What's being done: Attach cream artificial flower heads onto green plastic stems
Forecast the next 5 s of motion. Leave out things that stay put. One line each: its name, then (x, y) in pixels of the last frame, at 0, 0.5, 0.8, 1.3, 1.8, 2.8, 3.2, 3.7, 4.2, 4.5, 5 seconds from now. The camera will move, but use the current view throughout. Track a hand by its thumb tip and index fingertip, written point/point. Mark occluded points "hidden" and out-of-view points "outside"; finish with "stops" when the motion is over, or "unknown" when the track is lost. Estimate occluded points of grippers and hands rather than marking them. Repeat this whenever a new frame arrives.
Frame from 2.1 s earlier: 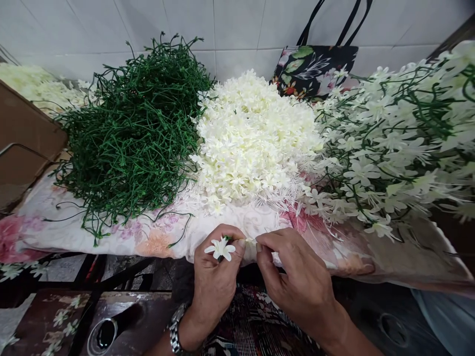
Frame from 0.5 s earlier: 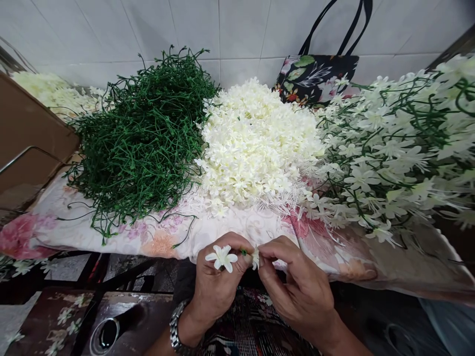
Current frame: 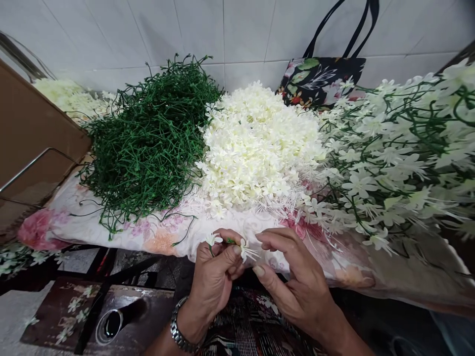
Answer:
green plastic stem with a cream flower: (221, 240) (232, 251) (237, 259) (224, 256) (220, 266) (231, 276) (235, 275) (225, 262) (224, 271) (231, 281) (241, 291)
cream flower head with stamens: (246, 250) (260, 253) (264, 259) (250, 259) (252, 258) (243, 257) (242, 256) (240, 253) (238, 258) (240, 259) (241, 261)
left hand: (246, 243)/(236, 253) (255, 249)/(254, 253) (259, 254)/(258, 257) (245, 255)/(246, 259) (236, 257)/(245, 264) (227, 265)/(237, 275) (226, 268)/(237, 276) (228, 260)/(236, 269) (225, 264)/(235, 274) (225, 269)/(237, 277) (230, 271)/(237, 288)
right hand: (263, 262)/(258, 245) (271, 252)/(268, 258) (275, 256)/(269, 261) (258, 260)/(253, 265) (262, 256)/(259, 265) (251, 257)/(243, 263) (251, 257)/(243, 263) (249, 257)/(241, 260) (252, 261)/(241, 262) (248, 260)/(240, 267) (249, 263)/(241, 269)

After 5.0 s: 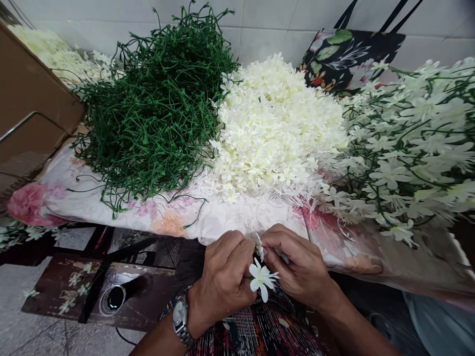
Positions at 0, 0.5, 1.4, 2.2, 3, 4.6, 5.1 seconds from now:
green plastic stem with a cream flower: (260, 274) (249, 258) (238, 241) (241, 237) (239, 242) hidden hidden
cream flower head with stamens: (259, 245) (258, 241) (252, 242) (252, 238) (248, 237) hidden hidden
left hand: (248, 255)/(256, 271) (245, 247)/(255, 255) (242, 241)/(239, 259) (242, 239)/(246, 252) (234, 242)/(245, 252) (254, 252)/(252, 218) (251, 243)/(257, 243)
right hand: (267, 247)/(260, 253) (264, 242)/(258, 248) (260, 241)/(251, 246) (261, 236)/(253, 243) (258, 236)/(252, 246) unknown

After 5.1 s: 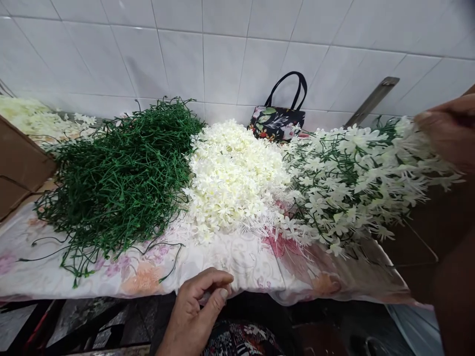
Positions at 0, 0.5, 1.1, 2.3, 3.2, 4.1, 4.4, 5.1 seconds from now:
cream six-petal flower head: hidden hidden hidden hidden (181, 265) (207, 270) (209, 271) (211, 283)
left hand: (226, 286)/(233, 284) (203, 270)/(213, 270) (198, 233)/(205, 229) (180, 270)/(197, 255) (176, 267)/(180, 267) (205, 271)/(204, 276) (207, 272)/(208, 277) (214, 278)/(212, 288)

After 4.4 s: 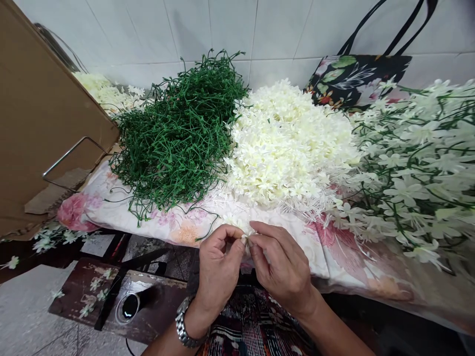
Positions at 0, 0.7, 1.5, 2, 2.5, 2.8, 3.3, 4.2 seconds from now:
thin green plastic stem: (215, 221) (215, 221) (215, 221) (195, 231) (165, 247) (188, 256) (223, 258) (237, 268)
cream six-petal flower head: (246, 238) (249, 249) (255, 248) (261, 246) (237, 258) (223, 257) (230, 263) (245, 267)
left hand: (244, 239)/(244, 243) (252, 246)/(249, 254) (229, 237)/(241, 237) (202, 220)/(213, 223) (160, 251)/(159, 245) (183, 256)/(184, 255) (221, 260)/(229, 261) (233, 264)/(236, 269)
right hand: (257, 241)/(249, 243) (261, 250)/(253, 255) (260, 247)/(258, 253) (265, 248)/(263, 252) (241, 256)/(239, 261) (226, 253)/(223, 260) (240, 268)/(228, 275) (252, 269)/(248, 273)

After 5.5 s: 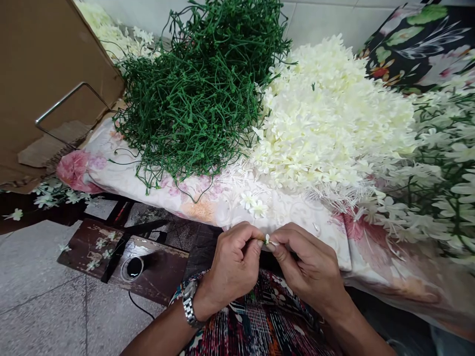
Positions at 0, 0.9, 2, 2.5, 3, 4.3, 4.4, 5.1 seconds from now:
thin green plastic stem: (261, 241) (263, 245) (264, 237) (263, 236) (253, 265) (228, 210) (228, 209) (230, 191)
cream six-petal flower head: (268, 240) (272, 245) (269, 237) (268, 236) (258, 235) (230, 203) (233, 201) (216, 195)
left hand: (256, 238)/(264, 253) (263, 240)/(263, 248) (258, 236)/(266, 247) (258, 234)/(266, 245) (250, 228)/(249, 233) (243, 205)/(248, 207) (240, 204)/(246, 203) (253, 196)/(244, 198)
right hand: (274, 242)/(271, 250) (287, 249)/(277, 248) (279, 236)/(271, 240) (277, 235)/(269, 239) (297, 253)/(291, 244) (279, 187)/(272, 198) (281, 188)/(276, 199) (282, 210)/(271, 218)

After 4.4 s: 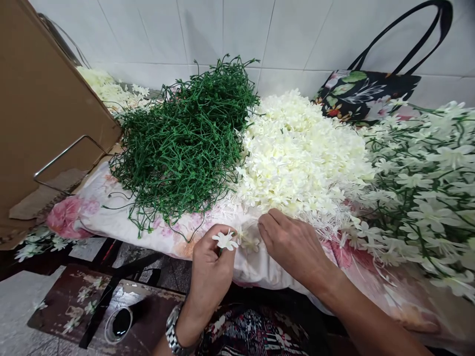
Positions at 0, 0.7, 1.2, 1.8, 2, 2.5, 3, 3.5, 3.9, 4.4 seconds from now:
thin green plastic stem: (221, 250) (220, 236) (226, 249) (232, 266) (237, 272) (239, 274) (235, 269) (236, 263) (247, 262) (254, 271)
cream six-petal flower head: (226, 240) (208, 240) (215, 261) (225, 286) (231, 296) (234, 299) (225, 284) (220, 276) (225, 271) (236, 287)
cream six-petal flower head: (249, 242) (249, 242) (245, 249) (249, 258) (252, 262) (255, 265) (254, 264) (258, 262) (271, 262) (264, 271)
left hand: (233, 243)/(238, 242) (241, 238)/(235, 239) (246, 251)/(246, 249) (245, 262)/(252, 263) (248, 267)/(257, 265) (247, 268)/(256, 265) (251, 264)/(254, 267) (251, 265)/(256, 263) (245, 260)/(257, 259) (253, 271)/(262, 284)
right hand: (269, 222)/(267, 233) (269, 251)/(261, 260) (259, 255)/(250, 265) (260, 262)/(251, 268) (260, 264)/(256, 269) (262, 265)/(257, 271) (258, 265)/(254, 272) (263, 263)/(253, 260) (271, 265)/(271, 271) (272, 269)/(262, 277)

